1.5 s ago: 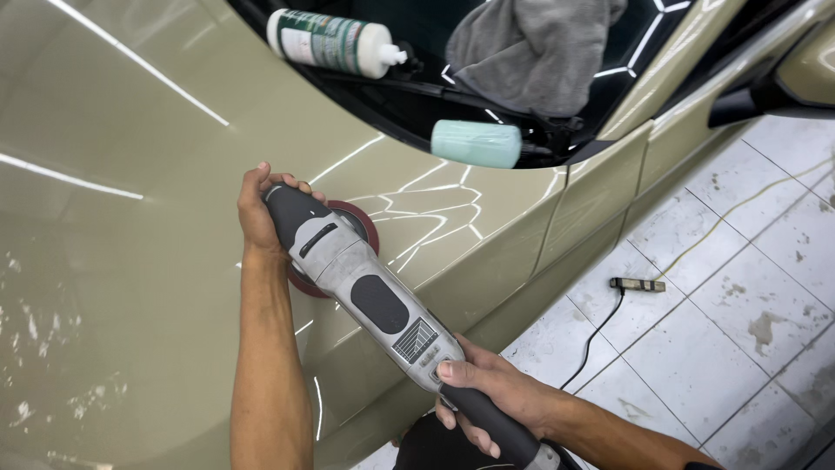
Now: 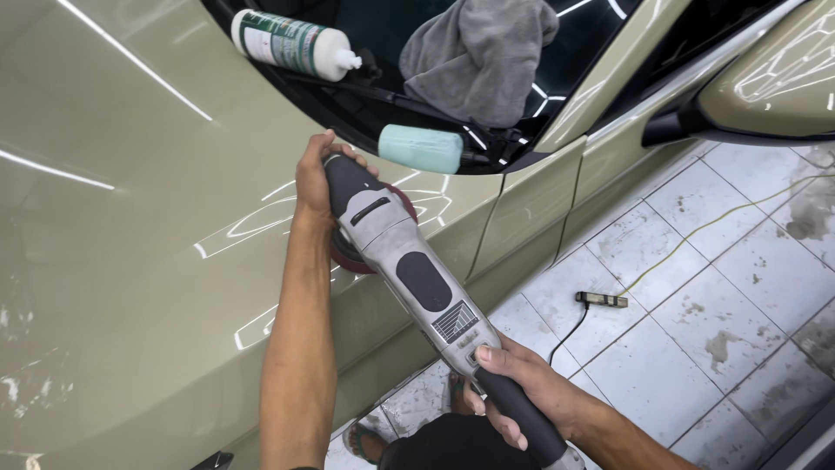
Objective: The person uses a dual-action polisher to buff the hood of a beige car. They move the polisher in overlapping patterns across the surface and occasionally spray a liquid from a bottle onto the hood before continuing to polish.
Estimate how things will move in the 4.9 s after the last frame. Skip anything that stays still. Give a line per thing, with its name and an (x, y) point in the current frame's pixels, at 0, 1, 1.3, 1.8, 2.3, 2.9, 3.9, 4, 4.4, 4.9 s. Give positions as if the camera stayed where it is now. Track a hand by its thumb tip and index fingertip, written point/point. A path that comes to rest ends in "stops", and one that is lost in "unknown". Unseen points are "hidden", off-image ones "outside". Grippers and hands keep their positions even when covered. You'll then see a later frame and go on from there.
gray and black polisher with red pad: (417, 274) (234, 380) (128, 426) (255, 337) (438, 294) (157, 429) (390, 336) (443, 310) (460, 300) (143, 438)
left hand: (335, 132)/(350, 156) (113, 257)/(141, 273) outside/(20, 340) (156, 209)/(176, 227) (377, 138)/(388, 167) (53, 288)/(81, 305) (328, 169)/(345, 198) (394, 144)/(405, 172) (399, 138)/(410, 168) (26, 319)/(55, 332)
right hand: (476, 351)/(463, 354) (295, 453)/(294, 432) outside/(202, 463) (315, 406)/(330, 451) (514, 384)/(496, 437) outside (443, 427)/outside (498, 411)/(464, 404) (530, 392)/(489, 383) outside

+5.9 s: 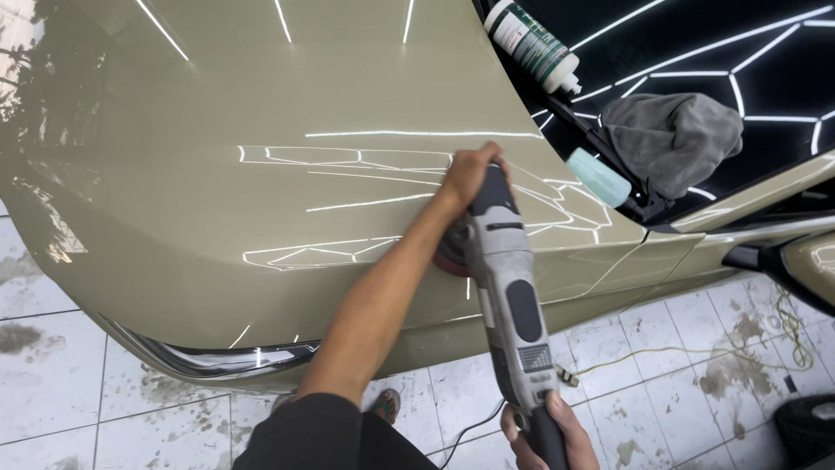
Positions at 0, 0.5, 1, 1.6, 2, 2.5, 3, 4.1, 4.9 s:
gray and black polisher with red pad: (511, 298) (523, 294) (267, 288) (416, 300) (564, 324) (387, 318) (194, 305) (246, 324) outside
left hand: (502, 149)/(510, 178) (520, 150)/(524, 172) (201, 123)/(212, 147) (385, 137)/(393, 161) (585, 181)/(583, 202) (384, 148)/(390, 177) (154, 122)/(166, 154) (313, 148)/(304, 174) (5, 80)/(10, 109)
right hand: (546, 393)/(511, 437) (556, 395)/(517, 416) (314, 378)/(304, 360) (456, 392)/(422, 390) (591, 416)/(545, 429) (416, 419)/outside (217, 407)/(226, 388) (209, 452)/(220, 409) outside/(22, 341)

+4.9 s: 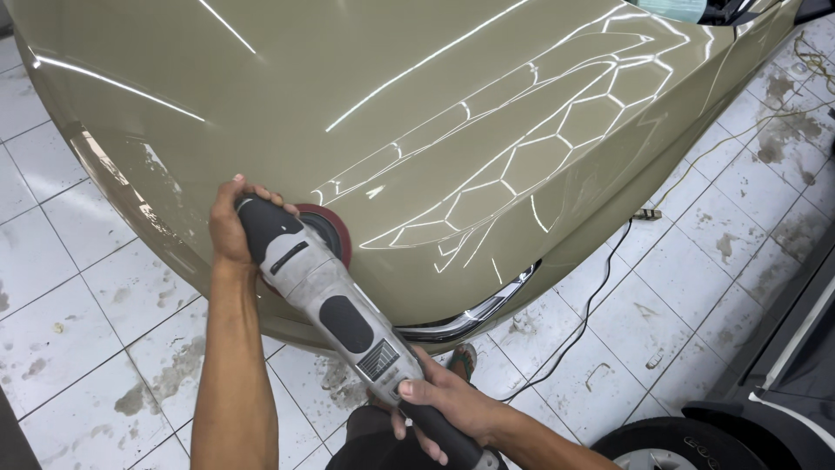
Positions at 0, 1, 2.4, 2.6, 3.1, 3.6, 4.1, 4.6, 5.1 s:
gray and black polisher with red pad: (342, 313) (479, 269) (331, 299) (292, 307) (411, 247) (528, 194) (370, 281) (255, 347) (367, 351)
left hand: (246, 177)/(264, 199) (424, 108)/(434, 137) (249, 150)/(269, 175) (184, 181)/(213, 202) (296, 119)/(317, 141) (447, 55)/(466, 86) (273, 144)/(294, 167) (127, 247)/(153, 265) (321, 206)/(336, 237)
right hand: (398, 383)/(384, 356) (540, 350)/(523, 408) (385, 376)/(375, 358) (356, 377)/(348, 360) (490, 305)/(468, 323) (606, 265)/(587, 310) (441, 352)/(426, 354) (323, 407)/(318, 363) (412, 460)/(406, 402)

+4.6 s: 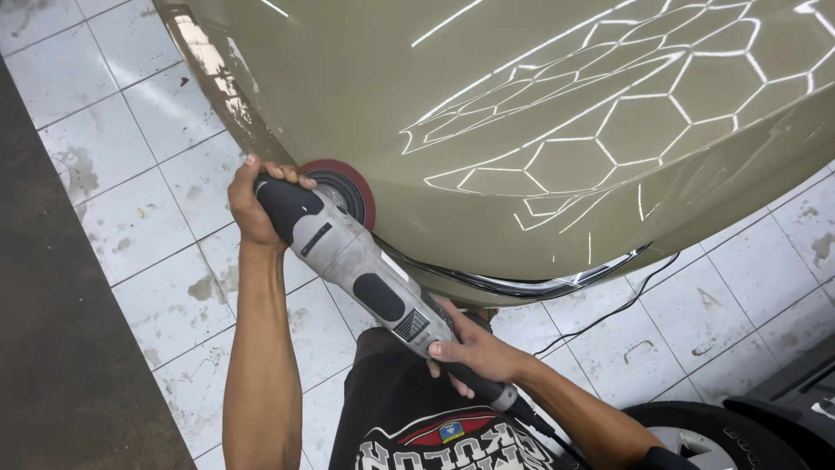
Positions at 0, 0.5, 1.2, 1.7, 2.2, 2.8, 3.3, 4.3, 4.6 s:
gray and black polisher with red pad: (368, 278) (487, 305) (383, 286) (564, 332) (597, 332) (359, 282) (275, 239) (309, 277) (339, 286)
left hand: (255, 156)/(278, 178) (470, 142)/(477, 180) (286, 146)/(310, 172) (561, 179)/(568, 219) (625, 176)/(622, 217) (303, 142)/(321, 170) (198, 92)/(217, 121) (259, 122)/(275, 155) (286, 131)/(306, 166)
right hand: (430, 348)/(417, 302) (516, 416)/(501, 356) (430, 374)/(427, 316) (591, 435)/(558, 392) (611, 427)/(579, 363) (398, 378)/(404, 319) (309, 329)/(323, 279) (335, 374)/(349, 315) (367, 382)/(376, 322)

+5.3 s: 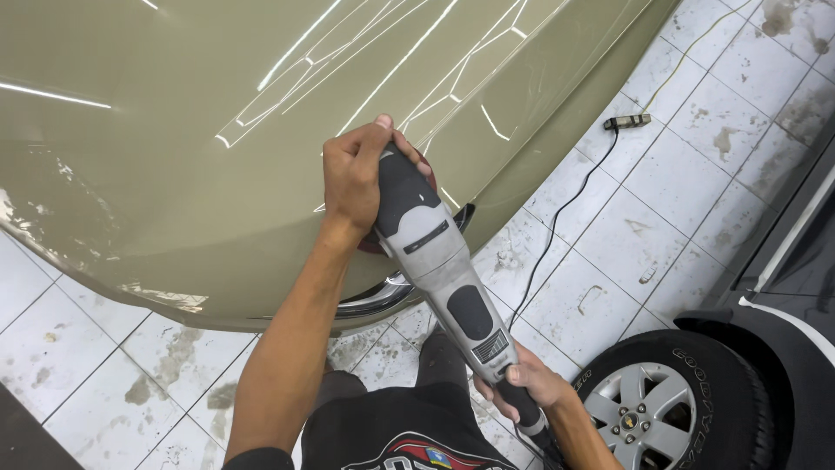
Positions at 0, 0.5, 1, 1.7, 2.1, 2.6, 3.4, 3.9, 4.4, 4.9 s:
gray and black polisher with red pad: (450, 282) (397, 317) (423, 321) (630, 123) (613, 119) (479, 274) (497, 250) (624, 118) (691, 29) (580, 145)
left hand: (391, 115)/(408, 164) (292, 191)/(321, 215) (311, 211)/(341, 231) outside outside (395, 160)/(417, 190) (419, 129)/(445, 166) outside/(628, 10) outside outside/(594, 30)
right hand: (507, 373)/(464, 341) (473, 404)/(438, 336) (504, 396)/(460, 335) (648, 213)/(596, 192) (642, 209)/(580, 217) (544, 339)/(492, 296) (553, 339)/(538, 283) (632, 215)/(622, 178) (658, 148)/(658, 127) (597, 239)/(586, 211)

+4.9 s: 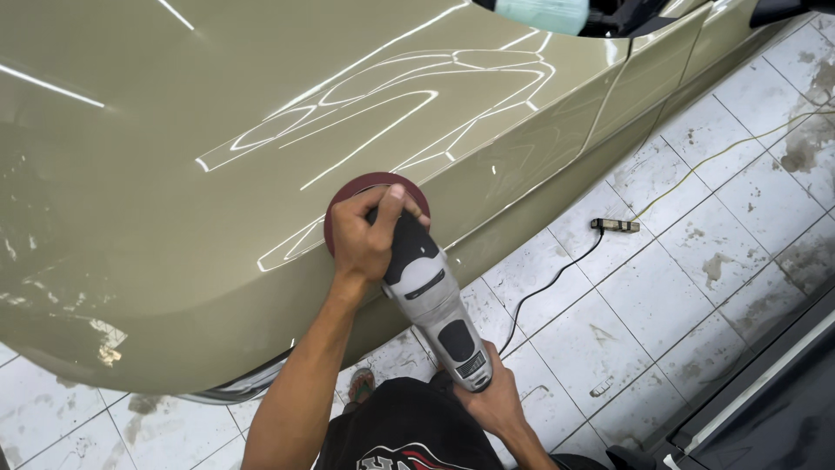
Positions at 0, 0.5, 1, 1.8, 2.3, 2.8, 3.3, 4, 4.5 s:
gray and black polisher with red pad: (432, 303) (262, 415) (360, 365) (307, 357) (128, 438) (292, 406) (252, 444) outside outside
left hand: (400, 185)/(420, 220) (127, 347)/(167, 366) (269, 267)/(309, 297) (176, 265)/(210, 300) outside (186, 312)/(212, 343) (146, 363)/(176, 392) outside (10, 366)/(37, 405)
right hand: (459, 386)/(465, 348) outside/(359, 416) (412, 438)/(423, 396) (383, 433)/(403, 408) outside/(272, 431) outside/(374, 448) outside outside outside

